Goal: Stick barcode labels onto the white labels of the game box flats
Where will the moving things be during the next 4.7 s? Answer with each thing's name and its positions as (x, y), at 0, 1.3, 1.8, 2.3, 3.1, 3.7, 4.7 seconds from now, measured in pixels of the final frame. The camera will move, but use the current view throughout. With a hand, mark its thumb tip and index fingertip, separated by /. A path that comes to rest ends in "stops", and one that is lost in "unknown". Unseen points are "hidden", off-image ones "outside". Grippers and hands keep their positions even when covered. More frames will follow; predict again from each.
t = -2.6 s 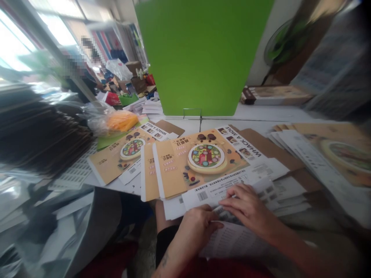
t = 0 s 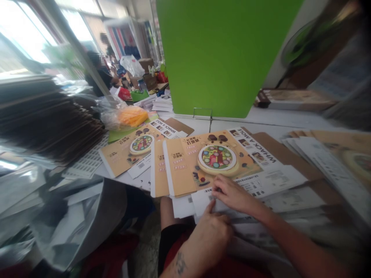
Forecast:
barcode sticker sheet: (255, 236) (276, 241) (274, 241) (283, 252) (271, 196) (277, 203) (285, 214)
white sheet of small text stickers: (255, 253) (267, 263) (267, 264) (269, 265) (248, 238) (252, 243) (246, 248)
Whack-a-Mole game box flat: (355, 168) outside hidden hidden (211, 162) stops
left hand: (236, 238)/(228, 239) (234, 241)/(230, 246) (235, 241)/(230, 247) (240, 245)/(235, 250) (234, 222)/(234, 232) (234, 228)/(237, 234) (234, 233)/(233, 239)
right hand: (214, 191)/(216, 195) (339, 185)/(345, 186) unknown

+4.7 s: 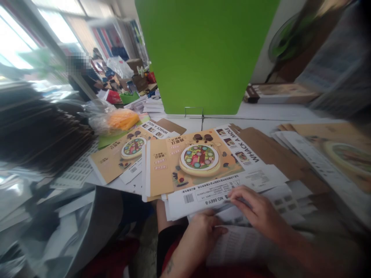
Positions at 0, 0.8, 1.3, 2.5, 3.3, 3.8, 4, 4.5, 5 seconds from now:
barcode sticker sheet: (272, 208) (244, 234) (242, 237) (238, 240) (250, 194) (243, 187) (254, 193) (244, 188) (267, 213)
white sheet of small text stickers: (238, 246) (236, 257) (235, 258) (233, 253) (224, 240) (234, 247) (236, 247) (233, 249) (250, 263)
left hand: (226, 231)/(225, 238) (214, 240)/(212, 248) (213, 239)/(211, 247) (209, 234)/(207, 245) (210, 222)/(210, 231) (218, 228)/(216, 229) (220, 226)/(214, 234) (224, 228)/(224, 226) (234, 241)/(234, 245)
right hand: (234, 200)/(232, 204) (190, 193)/(193, 196) (190, 194)/(193, 197) (192, 198)/(189, 187) (226, 211)/(220, 210) (230, 213)/(221, 215) (233, 216)/(222, 216) (232, 231)/(222, 222) (241, 239)/(241, 242)

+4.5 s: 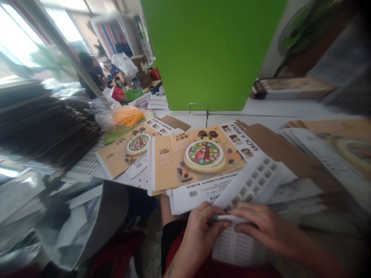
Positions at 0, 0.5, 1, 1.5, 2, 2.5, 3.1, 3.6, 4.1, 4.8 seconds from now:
barcode sticker sheet: (250, 184) (274, 209) (282, 216) (280, 223) (268, 225) (259, 235) hidden hidden hidden (278, 238)
white sheet of small text stickers: (238, 243) (254, 257) (266, 273) outside (260, 260) (250, 252) (250, 253) (245, 251) (249, 251) (263, 260)
Whack-a-Mole game box flat: (351, 153) (351, 153) (351, 153) (351, 153) (351, 153) (351, 153) (351, 153) (351, 153) (351, 153) outside
left hand: (229, 222)/(229, 221) (239, 236)/(239, 239) (247, 243)/(248, 250) (242, 247)/(237, 258) (252, 244)/(237, 245) (242, 239)/(230, 240) (242, 237)/(231, 239) (239, 233)/(230, 235) (241, 234)/(232, 234) (246, 243)/(237, 245)
right hand: (236, 226)/(227, 217) (245, 235)/(245, 237) (257, 241)/(252, 241) (267, 255)/(260, 253) (230, 194)/(235, 199) (220, 192)/(223, 197) (220, 191)/(223, 197) (220, 193)/(224, 197) (220, 190)/(232, 192) (345, 181)/(354, 181)

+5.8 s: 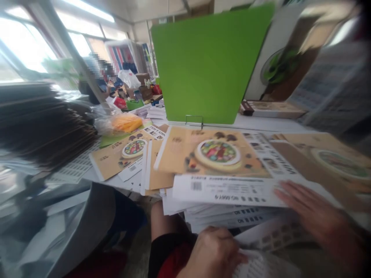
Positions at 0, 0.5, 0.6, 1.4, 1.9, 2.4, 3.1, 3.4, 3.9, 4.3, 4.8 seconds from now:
barcode sticker sheet: (272, 236) (260, 223) (256, 218) (268, 217) (265, 218) (259, 228) (233, 226) (231, 226) hidden hidden hidden
white sheet of small text stickers: (261, 265) (257, 262) (257, 261) (252, 268) (237, 264) (242, 262) (221, 250) (220, 250) (218, 248) (216, 247) (218, 254)
Whack-a-Mole game box flat: (236, 163) (200, 161) stops
left hand: (248, 262)/(235, 262) (233, 241)/(235, 247) (231, 237)/(234, 241) (232, 244)/(234, 245) (230, 244)/(233, 245) (226, 247)/(222, 252) (219, 244)/(210, 244) (218, 244)/(208, 245) (217, 242)/(206, 242) (217, 240)/(205, 239) (215, 247)/(207, 248)

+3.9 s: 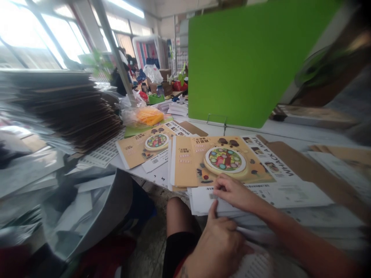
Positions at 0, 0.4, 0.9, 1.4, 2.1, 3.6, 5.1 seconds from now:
barcode sticker sheet: hidden hidden hidden (296, 225) (286, 248) (277, 252) (270, 249)
white sheet of small text stickers: (255, 261) (253, 259) (255, 268) (269, 272) outside outside (271, 277)
left hand: (253, 254)/(239, 251) (253, 252)/(237, 248) (252, 260)/(241, 258) (244, 236)/(238, 245) outside/(268, 254) (242, 260)/(249, 274) (254, 260)/(256, 271)
right hand: (215, 191)/(218, 194) (216, 193)/(217, 192) (217, 189)/(215, 184) (277, 250)/(265, 231) outside/(267, 261) outside/(283, 264) (291, 260)/(287, 260)

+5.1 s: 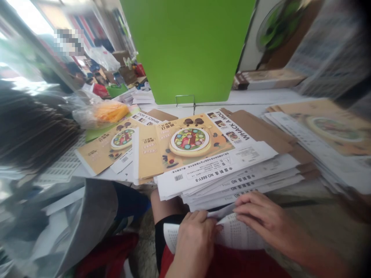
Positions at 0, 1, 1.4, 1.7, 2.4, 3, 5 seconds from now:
barcode sticker sheet: (226, 211) (242, 212) (240, 211) (240, 210) hidden hidden (240, 216)
white sheet of small text stickers: (226, 233) (224, 228) (223, 227) (224, 225) (223, 222) (221, 220) (227, 233)
left hand: (215, 223)/(217, 232) (219, 216)/(217, 228) (219, 214)/(217, 225) (222, 213)/(218, 223) (223, 215)/(218, 219) (220, 211)/(215, 217) (223, 228)/(216, 233)
right hand: (240, 214)/(237, 215) (204, 173)/(208, 178) stops

